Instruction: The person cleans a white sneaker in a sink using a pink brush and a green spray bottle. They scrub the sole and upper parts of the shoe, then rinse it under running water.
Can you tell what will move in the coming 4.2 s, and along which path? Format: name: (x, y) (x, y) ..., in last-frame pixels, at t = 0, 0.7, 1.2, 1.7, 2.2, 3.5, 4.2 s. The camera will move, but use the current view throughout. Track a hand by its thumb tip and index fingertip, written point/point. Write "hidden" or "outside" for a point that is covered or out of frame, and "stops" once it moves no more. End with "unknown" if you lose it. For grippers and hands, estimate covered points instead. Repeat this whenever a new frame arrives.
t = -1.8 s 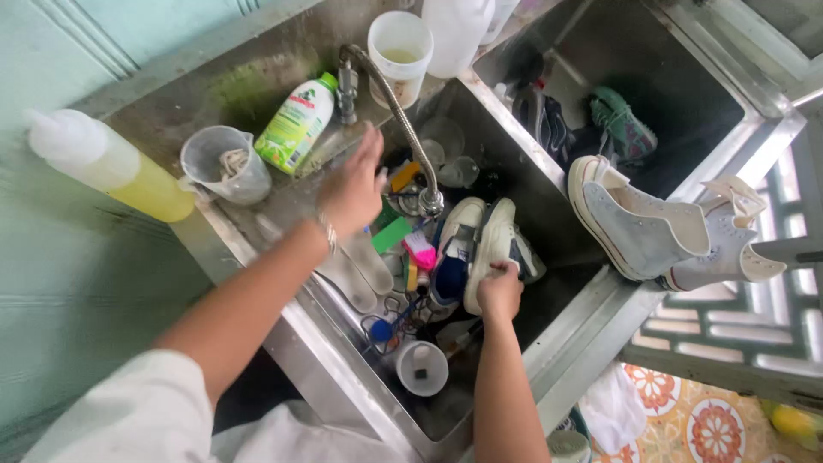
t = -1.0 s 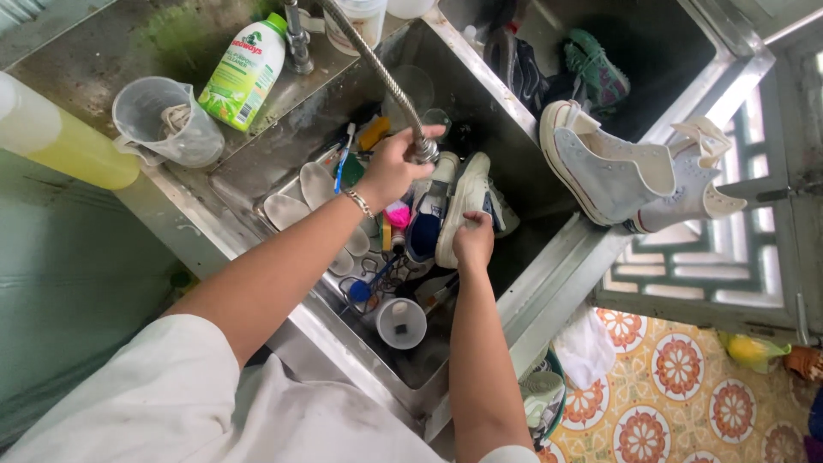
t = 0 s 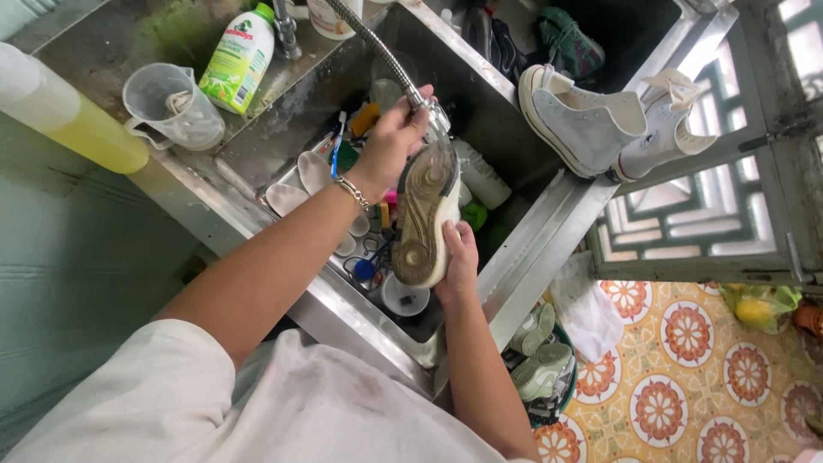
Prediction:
white sneaker with tan sole: (427, 212) (436, 186) (429, 180) (417, 184) (403, 200) (297, 173) (280, 165)
flexible metal faucet: (390, 62) (374, 66) (374, 66) (374, 66) (362, 68) (383, 89) (383, 89)
green spray bottle: (465, 206) (465, 206) (465, 206) (465, 206) (465, 206) (460, 193) (476, 189)
left hand: (428, 109)/(430, 89) (431, 200)/(430, 159) (425, 163)/(417, 168) (396, 166)/(401, 169) (323, 74)/(313, 35) (314, 248)/(276, 204) (301, 238)/(255, 199)
right hand: (449, 219)/(455, 227) (457, 195)/(459, 205) (441, 189)/(448, 197) (398, 180)/(434, 179) (397, 197)/(407, 188) (471, 194)/(468, 198) (497, 175)/(500, 189)

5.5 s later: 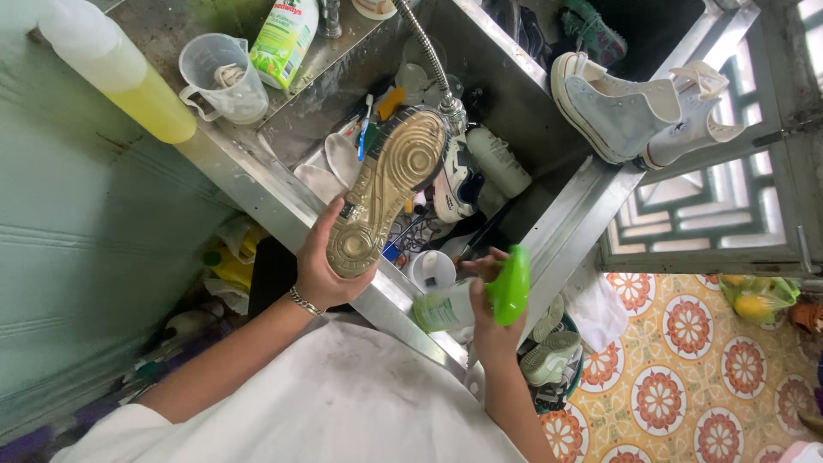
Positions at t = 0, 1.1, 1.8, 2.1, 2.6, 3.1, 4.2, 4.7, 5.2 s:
white sneaker with tan sole: (386, 190) (430, 223) (427, 233) (422, 232) (385, 196) (347, 146) (358, 157) (401, 206) (463, 274)
green spray bottle: (465, 301) (460, 326) (482, 309) (496, 298) (515, 277) (507, 194) (505, 177) stops
pink scrub brush: (414, 170) (414, 170) (414, 170) (414, 170) (414, 170) (414, 170) (422, 176) (557, 256) (541, 275)
left hand: (372, 258)/(336, 200) (402, 284)/(404, 213) (391, 297)/(390, 223) (383, 300)/(379, 222) (365, 261)/(331, 189) (354, 203)/(298, 156) (348, 222)/(308, 167) (371, 264)/(350, 199) (419, 310)/(447, 246)
right hand: (478, 281)/(504, 261) (430, 312)/(445, 307) (469, 282)/(478, 280) (494, 263)/(487, 273) (549, 243)/(550, 232) (483, 208)/(510, 187) (425, 168)/(434, 168) (539, 252)/(581, 241) (522, 280)/(552, 266)

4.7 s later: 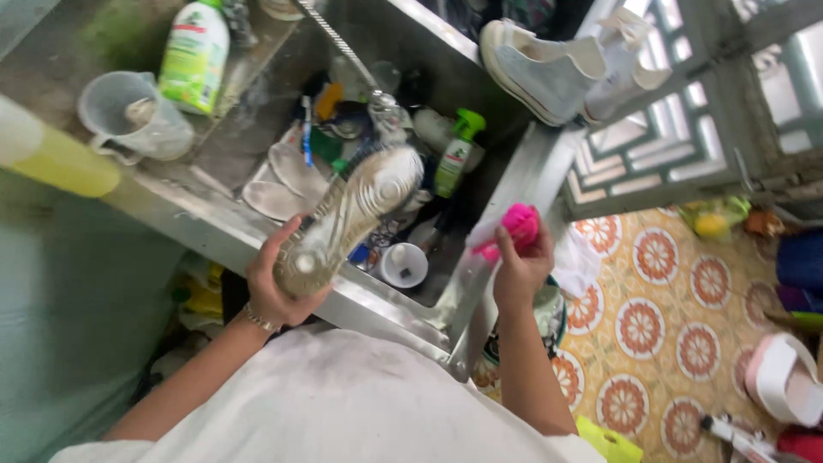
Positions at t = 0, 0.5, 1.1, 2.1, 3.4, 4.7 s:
white sneaker with tan sole: (347, 216) (423, 268) (423, 268) (424, 267) (423, 265) (409, 274)
pink scrub brush: (512, 230) (503, 252) (502, 240) (509, 231) (495, 228) (414, 257)
left hand: (329, 279)/(293, 220) (387, 312)/(402, 245) (390, 316)/(395, 253) (386, 314)/(391, 258) (385, 312)/(389, 258) (390, 305)/(381, 262)
right hand: (496, 227)/(533, 209) (484, 258)/(510, 239) (476, 248)/(492, 249) (481, 241)/(495, 248) (462, 243)/(474, 234) (405, 269)/(410, 250)

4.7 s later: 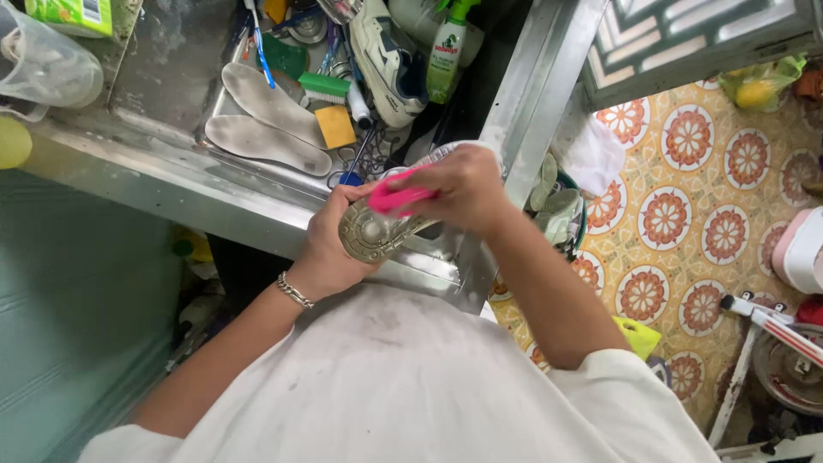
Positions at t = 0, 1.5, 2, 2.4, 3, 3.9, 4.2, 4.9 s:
white sneaker with tan sole: (405, 210) (406, 205) (408, 201) (427, 194) (424, 202) (417, 196) stops
pink scrub brush: (403, 194) (408, 178) (374, 199) (351, 229) (351, 228) (376, 231) (400, 225) (379, 246)
right hand: (400, 205)/(402, 182) (407, 200)/(405, 186) (371, 217)/(367, 203) (350, 236)/(348, 226) (358, 236)/(353, 220) (394, 236)/(385, 222) (396, 232)/(399, 218) (380, 254)/(390, 235)

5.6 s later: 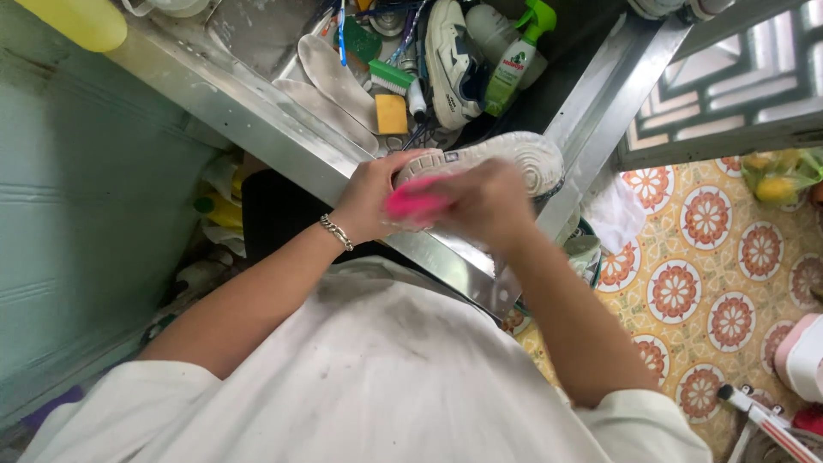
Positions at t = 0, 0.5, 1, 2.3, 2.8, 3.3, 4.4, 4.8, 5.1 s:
pink scrub brush: (419, 201) (537, 156) (503, 190) (518, 188) (541, 154) (555, 150) (549, 135) (545, 134) (531, 128)
right hand: (414, 208)/(419, 195) (522, 165)/(539, 156) (508, 192)/(526, 189) (521, 192)/(538, 183) (532, 158)/(548, 161) (542, 152)/(555, 161) (540, 141)/(556, 135) (538, 137)/(554, 124) (501, 140)/(514, 120)

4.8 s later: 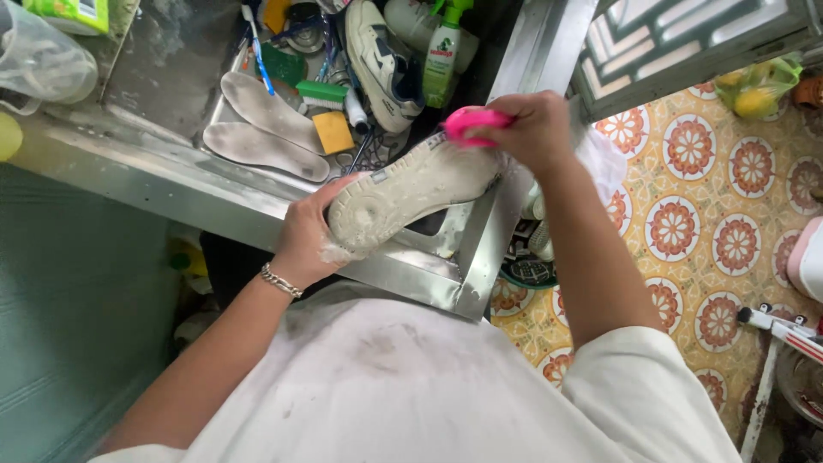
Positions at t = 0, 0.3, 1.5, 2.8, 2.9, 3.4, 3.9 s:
pink scrub brush: (476, 126) (453, 129) (358, 220) (415, 200) (471, 155) (410, 211) (453, 175)
right hand: (469, 131)/(482, 113) (427, 147)/(434, 124) (370, 221)/(363, 210) (412, 218)/(410, 198) (450, 180)/(462, 161) (405, 216)/(406, 196) (459, 179)/(466, 162)

